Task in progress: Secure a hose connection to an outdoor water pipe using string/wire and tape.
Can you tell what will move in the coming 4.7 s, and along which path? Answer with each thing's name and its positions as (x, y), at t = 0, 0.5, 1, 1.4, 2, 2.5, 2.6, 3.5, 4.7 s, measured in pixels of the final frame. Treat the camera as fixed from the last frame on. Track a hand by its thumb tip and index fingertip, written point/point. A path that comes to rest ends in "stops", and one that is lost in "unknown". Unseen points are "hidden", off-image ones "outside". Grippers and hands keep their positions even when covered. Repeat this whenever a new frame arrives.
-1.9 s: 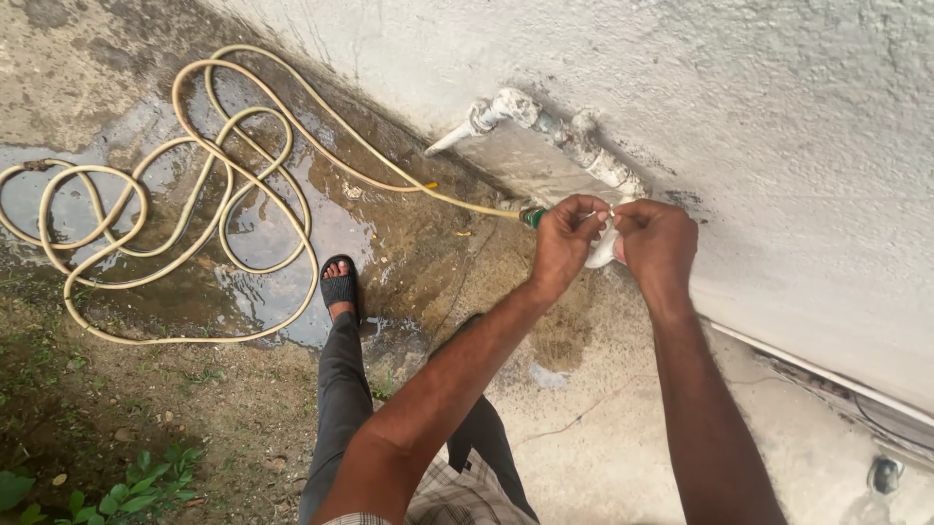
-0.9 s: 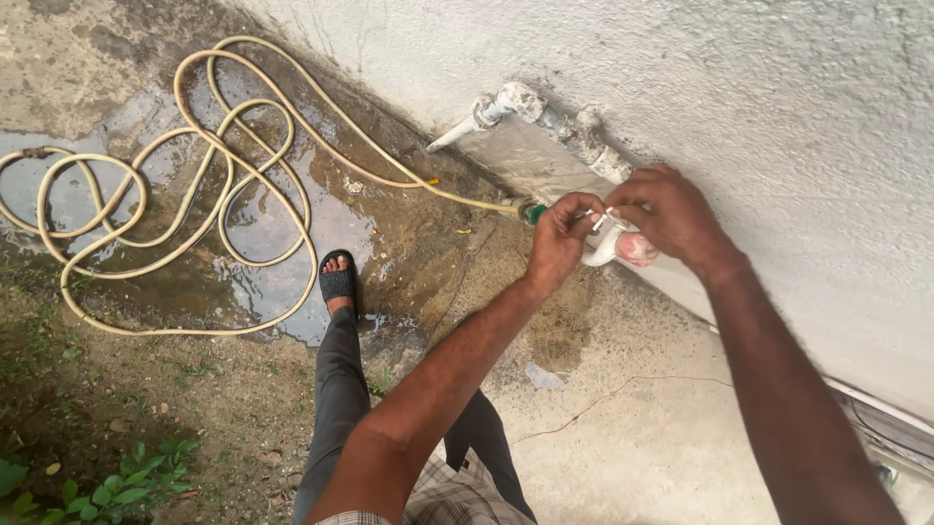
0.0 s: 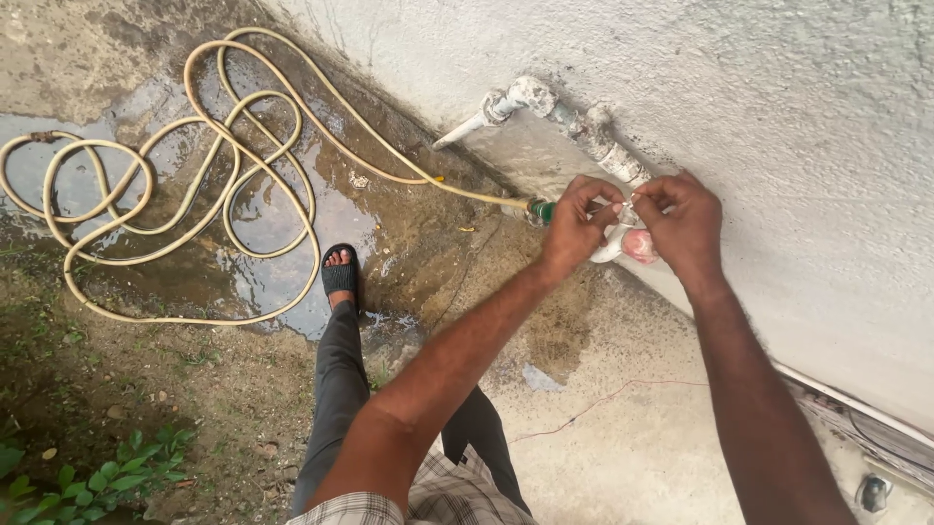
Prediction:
yellow hose with green connector: (470, 194) (474, 193) (472, 202) (472, 196) (469, 202) (461, 207) (458, 212) (439, 214) (410, 208)
white string: (625, 209) (624, 211) (628, 211) (627, 200) (606, 198) (609, 221) (604, 224) (565, 249) (757, 326)
left hand: (621, 208)/(623, 200) (624, 197)/(631, 196) (619, 209)/(624, 205) (613, 212)/(618, 202) (598, 192)/(598, 195) (588, 214)/(595, 204) (587, 211)/(593, 207) (544, 218)/(545, 216) (478, 264)/(484, 225)
right hand: (635, 202)/(638, 195) (636, 204)/(634, 199) (652, 191)/(650, 196) (644, 178)/(640, 177) (607, 219)/(620, 212) (673, 207)/(673, 211) (677, 214)/(672, 223) (616, 265)/(617, 254) (711, 338)/(685, 341)

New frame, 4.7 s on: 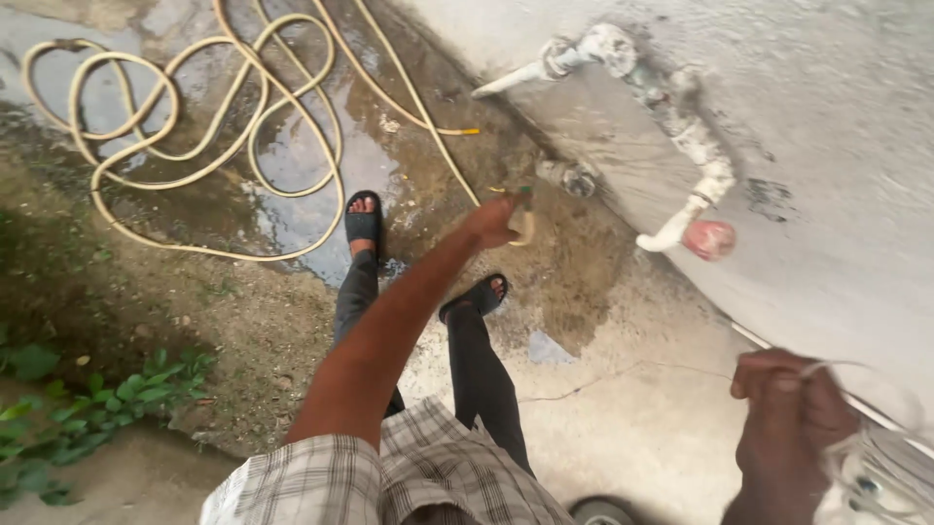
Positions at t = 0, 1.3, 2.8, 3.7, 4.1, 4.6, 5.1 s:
yellow hose with green connector: (452, 166) (472, 224) (500, 181) (550, 181) (537, 169) (521, 168) (506, 172)
white string: (861, 376) (415, 238) (567, 231) (530, 204) (513, 215) (484, 190) (445, 201)
left hand: (517, 237)/(530, 197) (415, 247)/(414, 223) (585, 247)/(594, 233) (547, 208)/(556, 197) (528, 220)/(532, 209) (498, 194)/(504, 183) (460, 204)/(462, 196)
right hand: (799, 378)/(763, 373) (555, 253)/(558, 249) (591, 269)/(607, 237) (633, 210)/(633, 230) (608, 214)/(645, 197) (616, 203)/(612, 218) (617, 211)/(610, 231)

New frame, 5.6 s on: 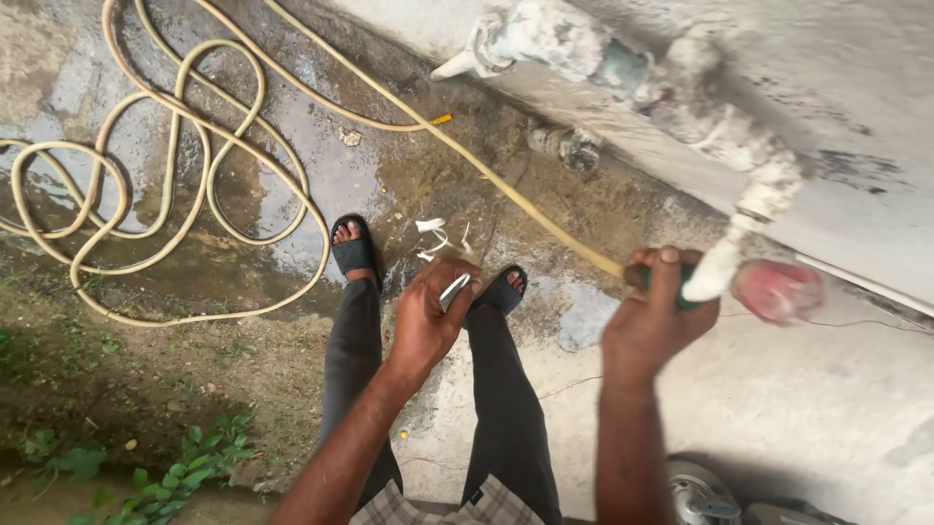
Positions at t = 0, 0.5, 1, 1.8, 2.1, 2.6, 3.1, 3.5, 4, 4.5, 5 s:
white string: (454, 286) (443, 301) (483, 329) (476, 398) (496, 322) (505, 324) (570, 339) (609, 365) (616, 369) (691, 231) (678, 258)
left hand: (474, 287)/(475, 276) (463, 297)/(463, 286) (501, 330)/(517, 331) (475, 379)/(505, 413) (416, 264)/(449, 271) (538, 327)/(555, 318) (557, 338)/(538, 326) (610, 370)/(609, 360) (608, 375)/(591, 376) (657, 217)/(688, 184) (644, 244)/(668, 245)
right hand: (669, 253)/(675, 258) (679, 258)/(687, 279) (656, 302)/(700, 248) (525, 396)/(518, 362) (609, 374)/(593, 367) (562, 385)/(581, 333) (615, 379)/(607, 381) (666, 400)/(671, 366) (617, 379)/(610, 368) (732, 243)/(753, 226) (726, 272)/(719, 257)

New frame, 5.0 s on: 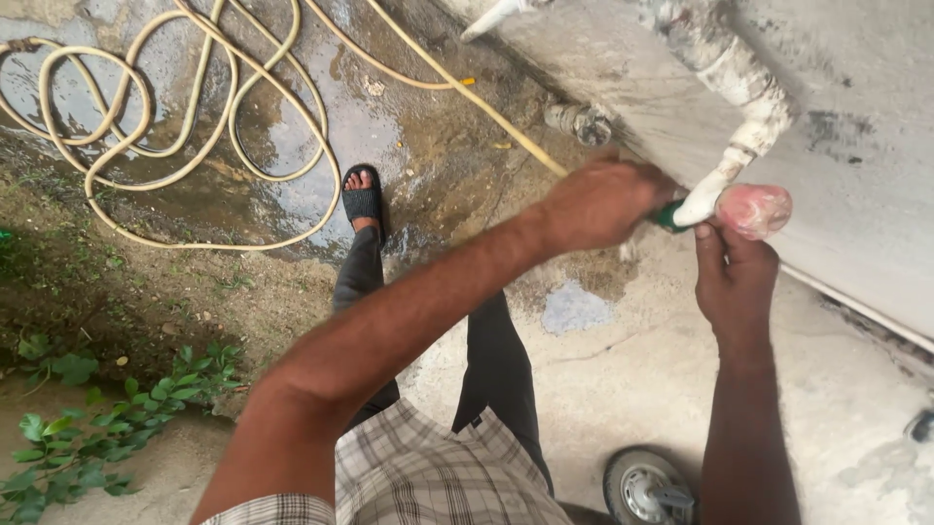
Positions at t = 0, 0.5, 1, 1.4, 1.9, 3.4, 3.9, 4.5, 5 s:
yellow hose with green connector: (522, 140) (524, 140) (526, 139) (518, 133) (523, 138) (532, 96) (528, 105) (534, 114) (544, 119)
white string: (664, 211) (683, 281) (661, 300) (630, 414) (486, 343) (715, 154) (691, 125) (739, 191) (727, 203)
left hand: (637, 196)/(657, 200) (628, 209)/(662, 197) (662, 225)/(676, 187) (676, 224)/(690, 189) (683, 213)/(690, 194) (703, 140)/(695, 158) (691, 137)/(689, 140) (680, 131)/(681, 128) (689, 173)/(694, 139)
right hand: (702, 226)/(697, 213) (685, 335)/(671, 324) (619, 400)/(632, 411) (648, 381)/(635, 399) (567, 298)/(566, 318) (714, 151)/(676, 124) (767, 106)/(717, 64) (849, 160)/(830, 128) (734, 234)/(744, 198)

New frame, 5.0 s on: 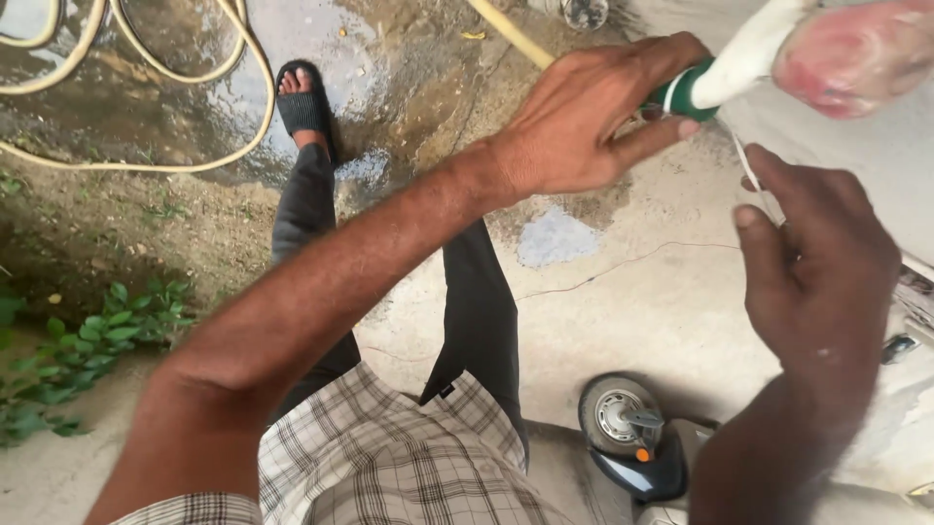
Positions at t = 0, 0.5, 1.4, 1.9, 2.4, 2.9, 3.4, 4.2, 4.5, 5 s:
yellow hose with green connector: (508, 29) (501, 24) (488, 3) outside outside outside outside outside outside outside
white string: (747, 165) (694, 229) (564, 161) (652, 76) outside outside (748, 124) (804, 141) (822, 156) outside
left hand: (700, 118)/(713, 67) (691, 113)/(688, 52) (711, 106)/(717, 51) (706, 104)/(718, 96) (763, 73)/(729, 120) (761, 50)/(728, 90) (724, 52)/(722, 46) (732, 65)/outside (741, 63)/outside (782, 95)/(786, 46)
right hand: (750, 209)/(772, 160) (708, 218)/(687, 215) (665, 176)/(643, 170) (737, 39)/(722, 52) outside outside (896, 119)/(881, 147) (910, 197)/(833, 259) (900, 214)/(864, 228) outside/(669, 40)

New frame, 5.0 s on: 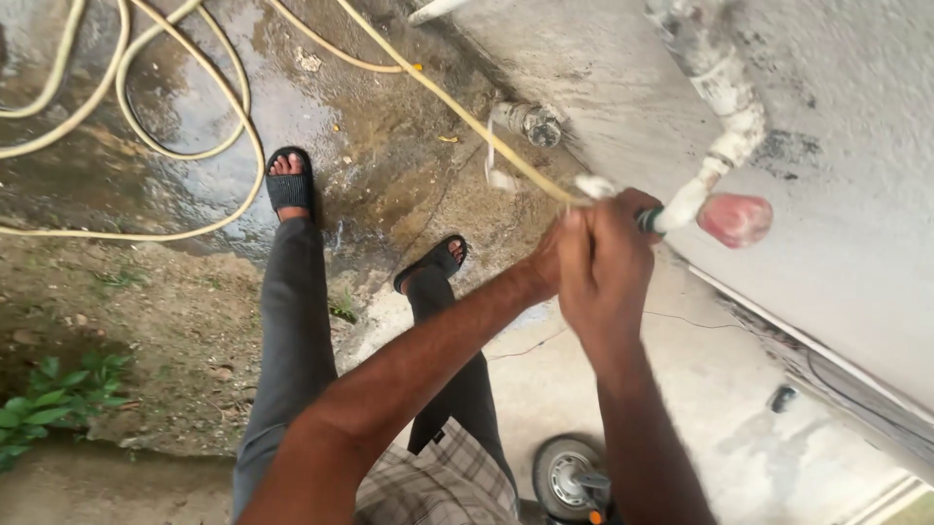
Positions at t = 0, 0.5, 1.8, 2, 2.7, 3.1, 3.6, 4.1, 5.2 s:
yellow hose with green connector: (482, 130) (485, 112) (466, 107) (476, 116) (485, 128) (481, 136) (497, 118) (473, 87) (453, 73)
white string: (587, 187) (620, 84) (566, 215) (659, 207) (687, 223) (651, 245) (642, 237) (493, 220) (508, 167)
left hand: (650, 245)/(650, 213) (649, 235)/(650, 223) (619, 148)/(616, 162) (619, 148)/(614, 162) (593, 135)/(601, 135) (581, 181)/(583, 145) (611, 157)/(612, 113) (631, 167)/(642, 135) (633, 169)/(617, 182)
right hand: (574, 215)/(575, 232) (582, 133)/(609, 127) unknown

